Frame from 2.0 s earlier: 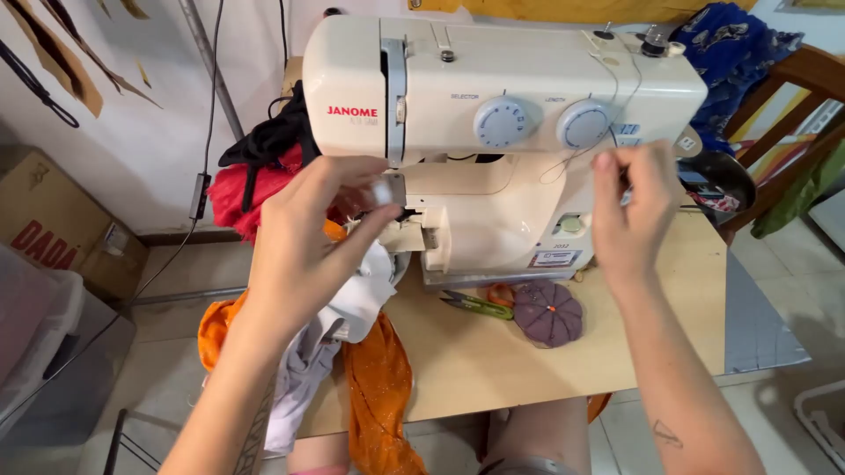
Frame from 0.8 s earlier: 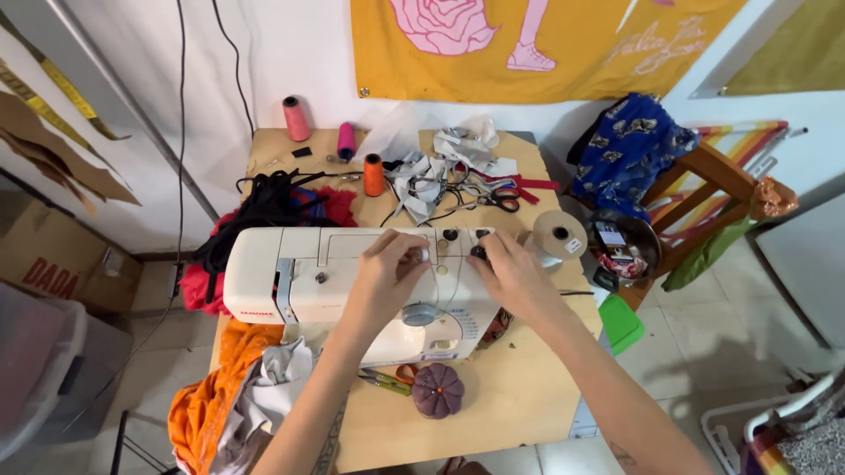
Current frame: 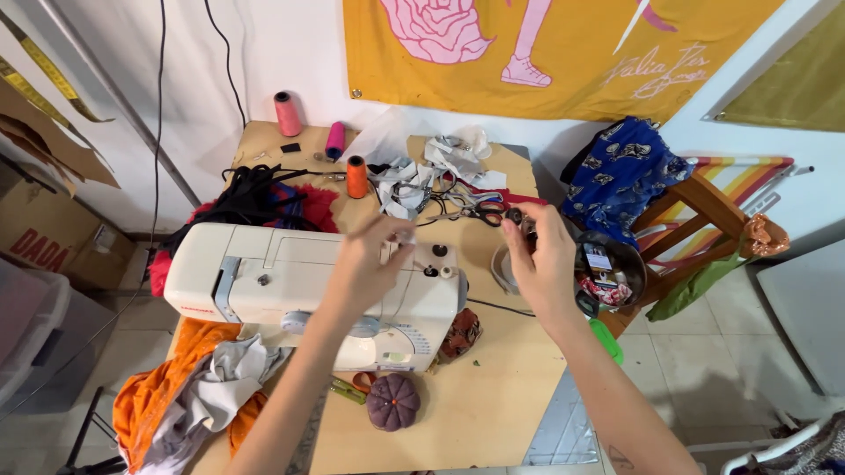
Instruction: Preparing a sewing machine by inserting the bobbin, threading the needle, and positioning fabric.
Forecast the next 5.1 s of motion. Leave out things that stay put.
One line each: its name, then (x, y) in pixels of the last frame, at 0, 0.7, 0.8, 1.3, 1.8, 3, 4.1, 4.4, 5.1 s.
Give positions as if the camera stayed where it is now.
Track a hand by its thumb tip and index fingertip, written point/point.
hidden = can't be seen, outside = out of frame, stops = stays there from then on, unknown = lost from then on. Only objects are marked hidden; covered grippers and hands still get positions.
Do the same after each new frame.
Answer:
black thread bobbin: (515, 216) (452, 231) (443, 235) (390, 260) (322, 270) (340, 264) (341, 277) stops
metal bobbin case: hidden hidden hidden (400, 263) (355, 262) (331, 264) (330, 280) stops
left hand: (410, 248)/(418, 227) (434, 284)/(434, 272) (431, 280)/(428, 273) (381, 261)/(384, 237) (324, 284)/(300, 248) (337, 284)/(317, 268) (311, 262)/(306, 257) (289, 274)/(321, 249) (278, 271)/(287, 268)
right hand: (508, 220)/(516, 206) (446, 237)/(454, 223) (435, 240)/(443, 225) (375, 273)/(369, 245) (365, 256)/(332, 231) (338, 273)/(341, 258) (328, 288)/(323, 261) (325, 288)/(322, 273) (325, 285)/(319, 266)

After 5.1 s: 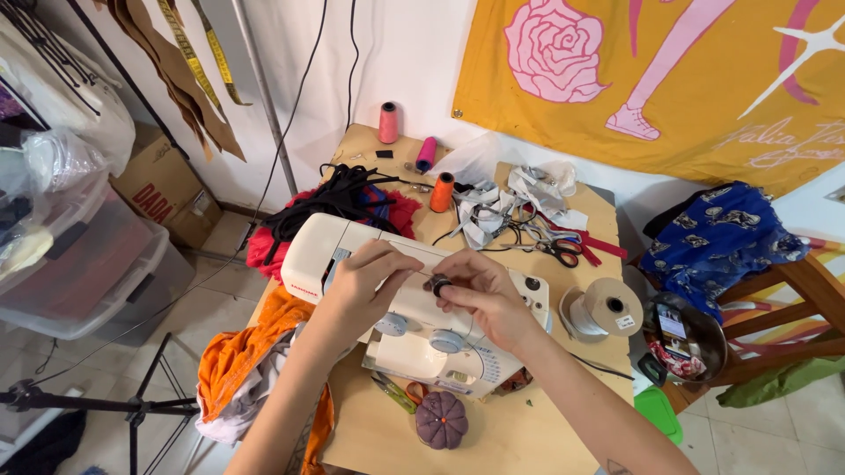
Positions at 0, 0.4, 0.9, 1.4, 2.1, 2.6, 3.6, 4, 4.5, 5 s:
black thread bobbin: (440, 284) (441, 270) (442, 276) (448, 271) (442, 274) (411, 265) hidden hidden hidden hidden
metal bobbin case: (440, 285) (441, 271) (442, 276) (448, 271) (442, 274) (411, 265) (380, 162) (379, 157) (373, 158) hidden
left hand: (409, 269)/(418, 267) (409, 272)/(417, 275) (359, 254)/(365, 254) (313, 246)/(323, 243) (294, 256)/(299, 242) (414, 281)/(419, 234) (382, 166)/(389, 155) (378, 157)/(383, 153) (373, 161)/(379, 150) (355, 151)/(371, 145)
right hand: (442, 291)/(436, 271) (447, 273)/(440, 255) (446, 283)/(441, 264) (452, 274)/(448, 258) (441, 278)/(441, 262) (416, 268)/(417, 253) (457, 191)/(457, 192) (432, 231)/(425, 222) (410, 230)/(413, 227) (404, 222)/(400, 227)

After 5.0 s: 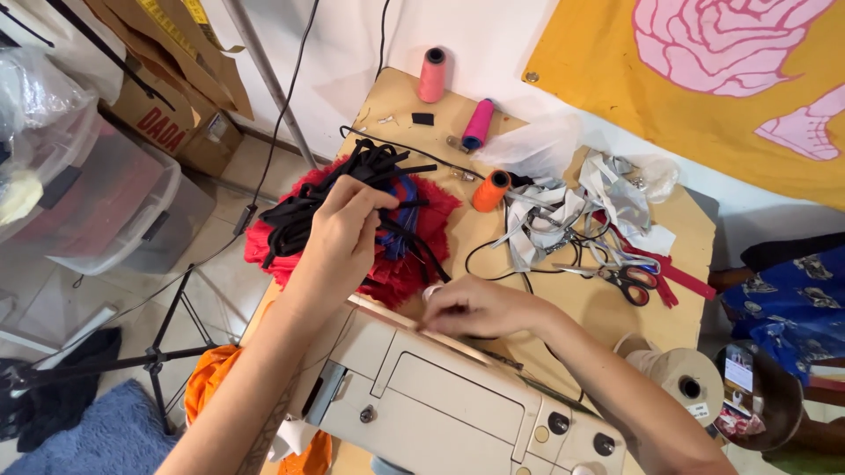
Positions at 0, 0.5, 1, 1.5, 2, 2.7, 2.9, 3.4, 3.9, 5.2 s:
large black thread cone: (484, 325) (484, 325) (484, 325) (484, 325) (484, 325) (484, 325) (484, 325) (484, 325) (484, 325) (461, 243)
left hand: (367, 212)/(393, 205) (424, 286)/(424, 304) (425, 294)/(407, 301) (424, 235)/(415, 258) (445, 260)/(422, 261) (439, 238)/(446, 234) (427, 228)/(420, 216) (419, 242)/(411, 255) (414, 236)/(406, 246) (440, 265)/(427, 215)
right hand: (428, 328)/(421, 332) (448, 298)/(454, 314) (511, 218)/(509, 241) (468, 268)/(448, 266) (461, 244)/(462, 258) (421, 297)/(415, 305) (468, 235)/(457, 253) (481, 235)/(478, 223) (495, 261)/(496, 265) (504, 255)/(496, 225)

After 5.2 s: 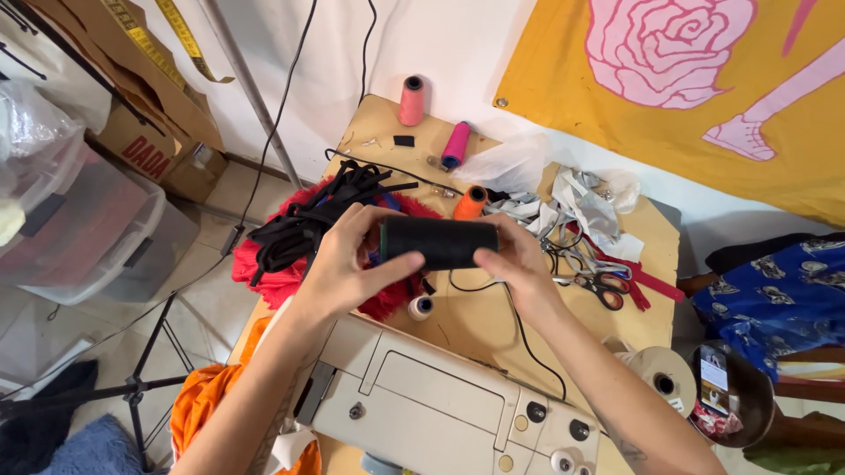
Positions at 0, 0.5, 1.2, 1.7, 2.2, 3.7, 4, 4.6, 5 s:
large black thread cone: (438, 244) (403, 211) (384, 190) (429, 209) (456, 211) (449, 321) stops
left hand: (419, 261)/(406, 217) (397, 236)/(362, 189) (378, 218)/(344, 187) (414, 251)/(403, 221) (353, 212)/(350, 252) (363, 217)/(373, 242) (358, 220)/(366, 247) (338, 261)/(351, 289) (343, 279)/(363, 305)
right hand: (477, 252)/(470, 227) (428, 282)/(427, 256) (472, 254)/(478, 243) (446, 243)/(456, 181) (471, 239)/(463, 196) (455, 337)/(451, 314) (456, 314)/(453, 299) (420, 293)/(411, 292) (428, 306)/(427, 294)

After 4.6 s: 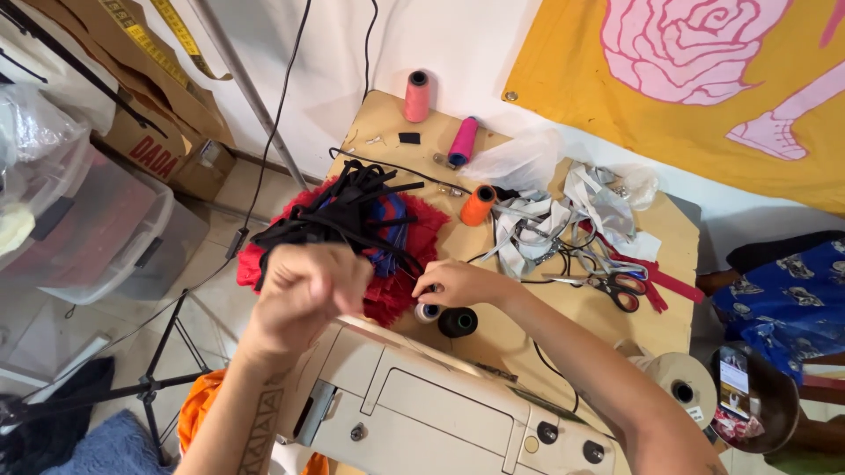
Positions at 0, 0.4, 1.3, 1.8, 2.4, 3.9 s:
white thread cone: (428, 310) (430, 302) (487, 260) (486, 268) (486, 274) (448, 370)
left hand: (324, 287)/(339, 314) (328, 307)/(352, 332) (346, 295)/(366, 316) (354, 231)/(386, 255) (352, 225)/(378, 249) (205, 374)/(222, 425)
right hand: (422, 300)/(413, 299) (431, 311)/(431, 299) (489, 258)/(493, 242) (492, 268)/(493, 256) (493, 276)/(496, 260) (422, 320)/(423, 337)

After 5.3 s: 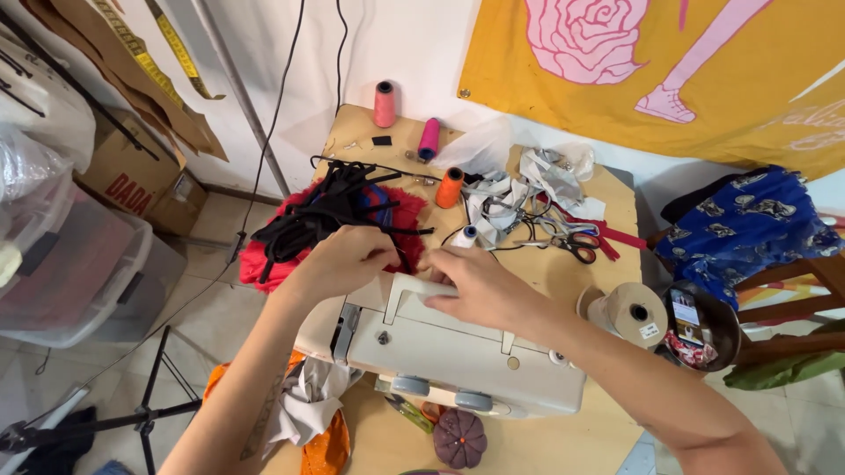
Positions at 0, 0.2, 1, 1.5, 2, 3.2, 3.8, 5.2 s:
sewing machine carry handle: (446, 292) (449, 292) (452, 304) (448, 301) (451, 299) (429, 318) hidden (392, 425)
left hand: (390, 253)/(395, 264) (400, 264)/(402, 273) (459, 244)/(392, 328) (444, 246)/(421, 290) (421, 250)/(394, 278) (303, 384)/(294, 372) outside outside
right hand: (427, 303)/(423, 272) (433, 303)/(427, 281) (405, 335)/(437, 326) (419, 303)/(405, 318) (385, 371)/(389, 381) (385, 338)/(372, 323) (380, 344)/(363, 328) outside

